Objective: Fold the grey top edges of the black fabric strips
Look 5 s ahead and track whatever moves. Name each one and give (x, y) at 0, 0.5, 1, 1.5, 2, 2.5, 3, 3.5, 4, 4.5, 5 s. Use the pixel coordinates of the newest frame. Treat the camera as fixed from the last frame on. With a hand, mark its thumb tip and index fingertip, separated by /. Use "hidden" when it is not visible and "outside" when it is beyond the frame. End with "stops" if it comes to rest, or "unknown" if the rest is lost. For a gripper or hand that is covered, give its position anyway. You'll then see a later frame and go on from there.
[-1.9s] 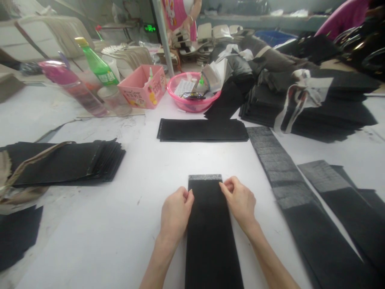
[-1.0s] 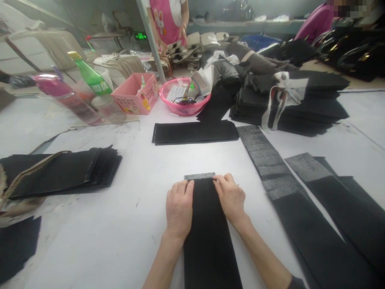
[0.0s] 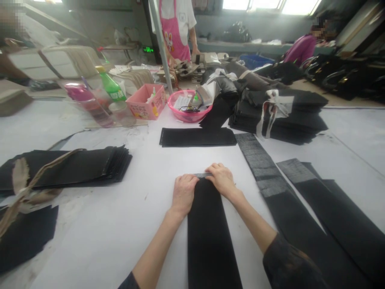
left hand: (198, 183)/(201, 182) (194, 182)/(199, 173) (195, 182)/(200, 176) (197, 181)/(200, 178) (197, 183)/(201, 177) (198, 184)/(202, 176) (198, 183)/(202, 176) (199, 184)/(204, 176) stops
right hand: (207, 177)/(206, 173) (207, 177)/(206, 174) (206, 176)/(205, 177) (207, 178)/(204, 177) (209, 178)/(203, 176) (210, 180)/(203, 176) (212, 180)/(205, 176) (214, 178)/(207, 173) (216, 180)/(209, 176) (221, 176)/(214, 172) (220, 177)/(212, 173)

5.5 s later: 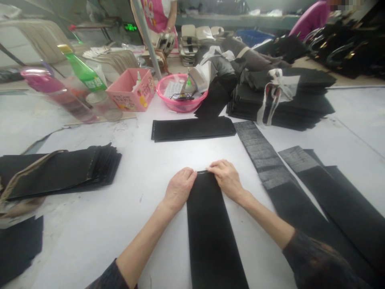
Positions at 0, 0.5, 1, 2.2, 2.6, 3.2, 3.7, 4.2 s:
black fabric strip with grey edge: (214, 233) (212, 233) (211, 231) (213, 231) (214, 233) (214, 237) (218, 256) outside
left hand: (194, 179)/(197, 175) (189, 178)/(192, 175) (186, 179)/(190, 175) (185, 180)/(189, 175) (184, 180)/(188, 175) (181, 181)/(187, 178) (192, 184)/(194, 181) (197, 210)/(199, 212)
right hand: (212, 172)/(204, 170) (201, 178)/(194, 172) (200, 178)/(193, 172) (202, 176)/(197, 172) (212, 175)/(207, 171) (208, 174)/(209, 171) (212, 180)/(211, 179) (216, 207)/(207, 206)

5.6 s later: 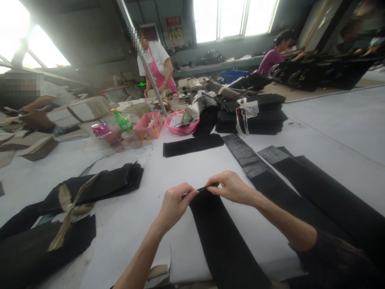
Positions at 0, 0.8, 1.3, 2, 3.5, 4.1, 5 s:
black fabric strip with grey edge: (221, 240) (225, 240) (223, 240) (226, 246) (227, 245) (228, 245) (218, 237)
left hand: (197, 192)/(196, 199) (190, 195)/(189, 202) (187, 196)/(190, 201) (187, 199)/(190, 205) (189, 196)/(191, 199) (189, 196)/(190, 201) (182, 199)/(177, 210)
right hand: (210, 189)/(205, 191) (204, 184)/(200, 185) (205, 181)/(204, 184) (202, 191)/(203, 191) (200, 183)/(195, 188) (200, 180)/(201, 188) (198, 181)/(201, 188)

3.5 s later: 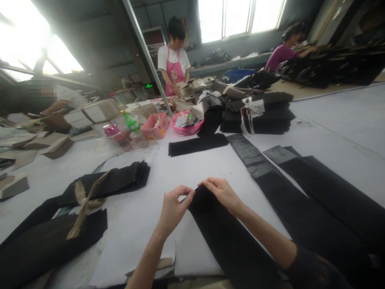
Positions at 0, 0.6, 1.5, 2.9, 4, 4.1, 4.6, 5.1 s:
black fabric strip with grey edge: (229, 241) (230, 241) (220, 232) (214, 227) (205, 230) (203, 229) (199, 226) (200, 224)
left hand: (193, 193)/(194, 196) (193, 193)/(194, 198) (186, 195)/(182, 206) (178, 195)/(184, 190) (190, 193)/(190, 202) (189, 192)/(191, 201) (187, 199)/(191, 202) (180, 200)/(189, 191)
right hand: (204, 180)/(198, 185) (203, 178)/(204, 186) (202, 178)/(204, 185) (199, 175)/(197, 183) (189, 188)/(188, 193) (188, 188)/(187, 192) (187, 189)/(187, 195) (189, 185)/(189, 191)

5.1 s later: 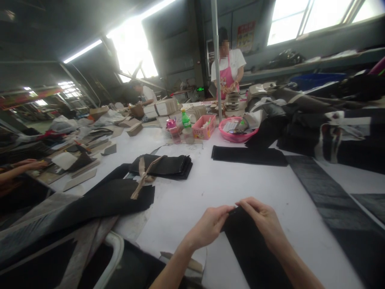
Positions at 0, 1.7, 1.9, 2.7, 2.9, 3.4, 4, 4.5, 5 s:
black fabric strip with grey edge: (254, 255) (246, 223) (248, 212) (242, 156) (242, 157) (248, 157) stops
black fabric strip with grey edge: (366, 261) (366, 261) (366, 261) (366, 261) (366, 261) (366, 261) outside outside hidden
left hand: (230, 214)/(240, 208) (205, 178)/(204, 181) (206, 171)/(204, 173) (218, 152)/(214, 149) (219, 155)/(215, 150) (243, 185)/(243, 180) (339, 273)/(355, 268) (373, 286)/(373, 260) (378, 282)/(378, 263)
right hand: (242, 202)/(239, 207) (278, 261)/(275, 259) unknown

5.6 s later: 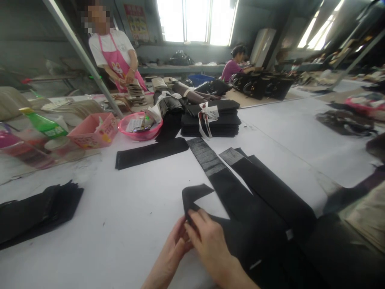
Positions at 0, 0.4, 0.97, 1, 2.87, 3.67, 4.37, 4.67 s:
black fabric strip with grey edge: (220, 229) (192, 232) (186, 244) (186, 245) (176, 232) stops
black fabric strip with grey edge: (262, 185) (262, 185) (262, 185) (262, 185) (262, 185) (263, 182) (265, 176) (262, 177)
left hand: (187, 231)/(191, 216) (173, 226)/(175, 222) (167, 226)/(164, 219) (167, 227)/(162, 219) unknown
right hand: (191, 226)/(186, 213) (201, 228)/(198, 216) (204, 248)/(202, 224) (204, 245)/(201, 222) (256, 187)/(258, 189) (257, 189)/(257, 192) (266, 178)/(265, 178) (261, 178)/(259, 174)

